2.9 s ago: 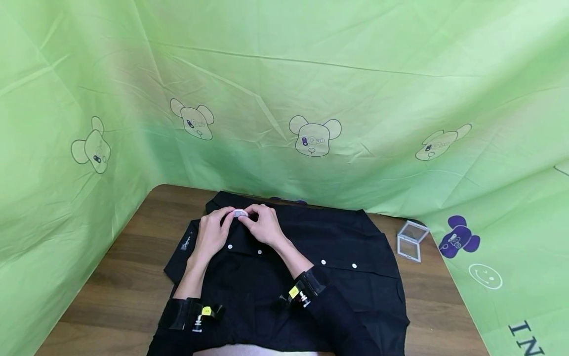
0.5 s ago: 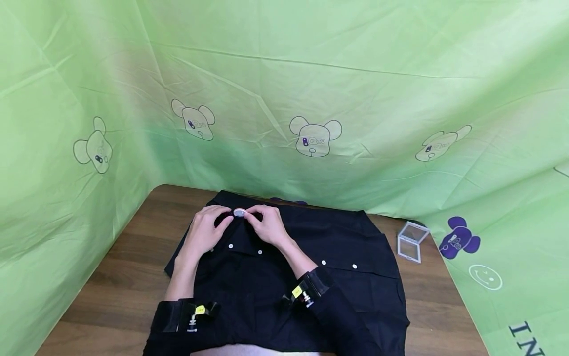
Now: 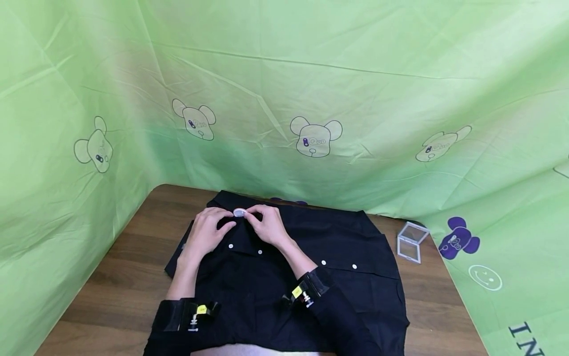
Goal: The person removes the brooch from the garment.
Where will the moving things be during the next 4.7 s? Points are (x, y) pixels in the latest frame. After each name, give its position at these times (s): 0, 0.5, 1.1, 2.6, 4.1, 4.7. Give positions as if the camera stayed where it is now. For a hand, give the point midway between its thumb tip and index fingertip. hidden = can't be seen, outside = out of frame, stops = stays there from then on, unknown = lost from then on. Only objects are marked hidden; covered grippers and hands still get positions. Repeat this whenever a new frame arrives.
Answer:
round orange brooch with a white back: (239, 213) (239, 213) (238, 215) (261, 208) (318, 218) (318, 220)
left hand: (238, 220) (237, 220) (236, 218) (235, 220) (278, 239) (278, 240)
right hand: (248, 215) (248, 215) (248, 216) (269, 210) (327, 222) (328, 223)

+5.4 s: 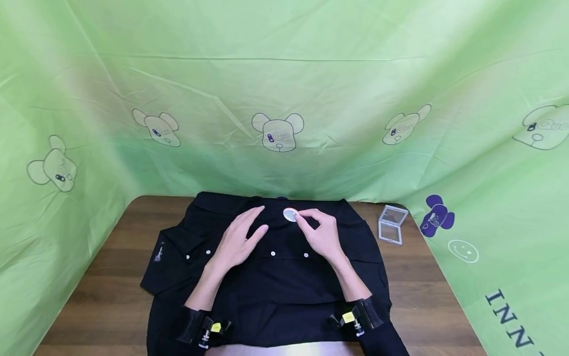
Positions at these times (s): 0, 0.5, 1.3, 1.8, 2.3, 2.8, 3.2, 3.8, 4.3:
round orange brooch with a white back: (291, 215) (288, 219) (283, 226) (284, 224) (287, 225) (287, 227) (286, 226) stops
left hand: (270, 218) (285, 221) (284, 225) stops
right hand: (301, 217) (298, 222) (293, 226) stops

